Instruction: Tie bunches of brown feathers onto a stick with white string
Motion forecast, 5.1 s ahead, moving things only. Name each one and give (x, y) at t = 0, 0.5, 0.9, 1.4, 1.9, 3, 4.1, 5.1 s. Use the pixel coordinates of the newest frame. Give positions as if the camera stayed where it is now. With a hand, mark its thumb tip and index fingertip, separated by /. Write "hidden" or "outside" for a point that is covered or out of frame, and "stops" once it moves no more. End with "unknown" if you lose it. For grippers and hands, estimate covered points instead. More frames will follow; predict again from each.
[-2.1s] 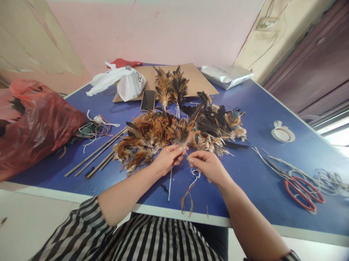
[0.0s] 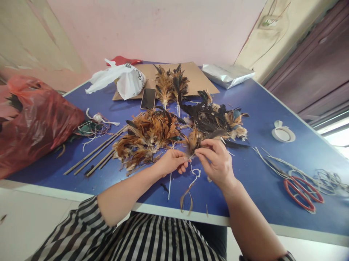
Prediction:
bunch of brown feathers: (193, 142) (209, 171) (197, 142) (192, 136) (192, 137) (191, 144) (190, 138) (192, 138)
left hand: (191, 158)/(191, 162) (195, 173)/(191, 180) (191, 156)/(190, 160) (189, 152)/(187, 158) (188, 152)/(187, 158) (187, 159)/(188, 159) (188, 151)/(187, 157) (189, 153)/(190, 158)
right hand: (201, 153)/(196, 151) (198, 159)/(198, 162) (197, 158)/(197, 159) (194, 154)/(191, 154) (191, 157)/(187, 158) (194, 157)/(191, 157) (191, 155)/(192, 153) (192, 153)/(193, 156)

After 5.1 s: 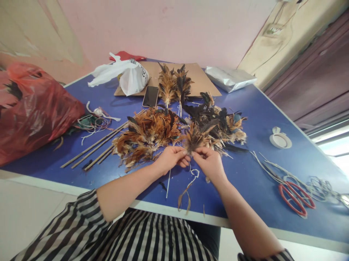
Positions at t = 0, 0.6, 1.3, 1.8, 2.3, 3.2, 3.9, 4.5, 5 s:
bunch of brown feathers: (194, 138) (192, 141) (193, 140) (186, 135) (182, 132) (185, 133) (196, 142) (197, 145) (198, 146)
short white string: (195, 175) (195, 175) (195, 175) (195, 175) (195, 175) (195, 175) (193, 177) (198, 168) (198, 166)
left hand: (190, 153)/(190, 158) (189, 156)/(191, 159) (190, 157)/(192, 159) (187, 151)/(189, 152) (185, 148)/(187, 148) (186, 150)/(188, 150) (192, 160)/(197, 161) (194, 163)/(196, 166) (195, 163)/(197, 165)
right hand: (193, 153)/(193, 156) (191, 155)/(193, 154) (192, 154)/(193, 153) (188, 160)/(186, 151) (194, 157)/(192, 156) (287, 199)/(294, 209) (201, 173)/(199, 176) (202, 167)/(201, 168) (201, 167)/(200, 168)

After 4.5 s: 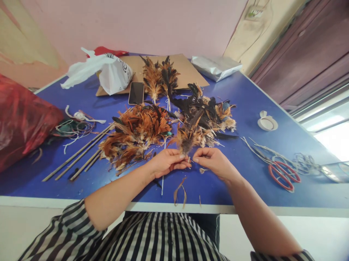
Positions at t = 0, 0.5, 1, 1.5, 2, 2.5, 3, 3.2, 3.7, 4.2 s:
bunch of brown feathers: (188, 138) (188, 139) (185, 136) (187, 137) (185, 136) (186, 137) (188, 139) (194, 145) (184, 132) (187, 135)
short white string: (190, 161) (190, 159) (188, 155) (188, 156) (187, 155) (188, 156) (198, 150) (215, 149) (208, 150) (187, 170)
left hand: (186, 157)/(189, 159) (187, 157)/(189, 159) (183, 155)/(186, 157) (184, 156)/(187, 158) (184, 154)/(186, 157) (184, 155)/(186, 158) (184, 158)/(187, 161) (188, 164)/(190, 168) (181, 150)/(184, 153) (181, 157)/(184, 162)
right hand: (194, 160)/(194, 161) (193, 159)/(193, 161) (200, 159)/(195, 157) (189, 154)/(189, 156) (191, 155)/(189, 156) (191, 155)/(191, 158) (212, 142)/(210, 145) (231, 137)/(229, 139) (216, 141)/(216, 144) (190, 161)/(187, 158)

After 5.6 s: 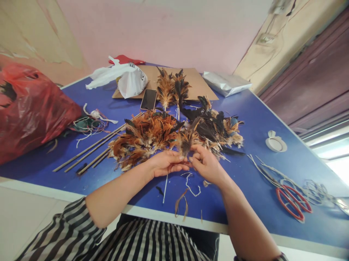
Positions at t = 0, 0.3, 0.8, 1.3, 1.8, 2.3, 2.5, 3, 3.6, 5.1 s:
bunch of brown feathers: (186, 141) (184, 138) (186, 139) (189, 142) (193, 144) (194, 170) (206, 179) (196, 140) (211, 156) (192, 140)
left hand: (184, 159)/(188, 161) (182, 156)/(185, 158) (185, 156)/(188, 157) (187, 160)/(187, 163) (188, 161)/(187, 164) (190, 175)/(188, 180) (192, 181)/(188, 186) (184, 152)/(183, 159) (191, 164)/(191, 170) (187, 154)/(185, 159)
right hand: (192, 159)/(189, 152) (193, 158)/(190, 151) (196, 160)/(193, 162) (195, 161)/(190, 158) (195, 159)/(194, 162) (189, 164)/(189, 167) (195, 169)/(196, 170) (187, 159)/(184, 160) (195, 157)/(195, 161) (188, 159)/(187, 162)

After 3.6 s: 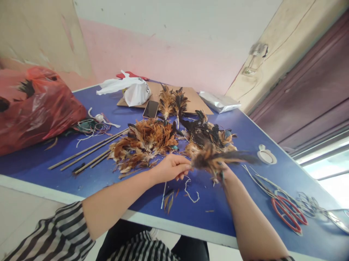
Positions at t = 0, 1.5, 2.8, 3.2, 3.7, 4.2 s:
bunch of brown feathers: (210, 159) (192, 144) (186, 167) stops
left hand: (191, 166)/(191, 173) (187, 157)/(185, 163) (186, 176)/(179, 180) (186, 170)/(181, 174) (188, 169)/(186, 168) (187, 165)/(183, 166)
right hand: (195, 160)/(194, 165) (188, 163)/(187, 166) (188, 161)/(188, 164) (186, 162)/(188, 164) (187, 163)/(187, 165) (187, 165)/(184, 161)

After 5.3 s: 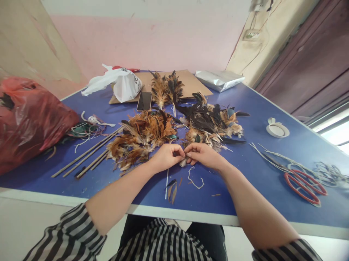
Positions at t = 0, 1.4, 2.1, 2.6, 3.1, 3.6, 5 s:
bunch of brown feathers: (187, 157) (185, 151) (183, 146) (163, 123) (149, 129) hidden hidden
small tan feather tuft: hidden hidden hidden (194, 138) (208, 139) (218, 139) (212, 127)
left hand: (185, 158)/(184, 158) (179, 156)/(179, 160) (183, 148)/(181, 152) (164, 138)/(161, 137) (146, 140)/(142, 142) (200, 150)/(197, 152) (187, 150)/(188, 151)
right hand: (187, 155)/(184, 154) (194, 151)/(192, 149) (191, 150)/(188, 150) (200, 141)/(199, 135) unknown

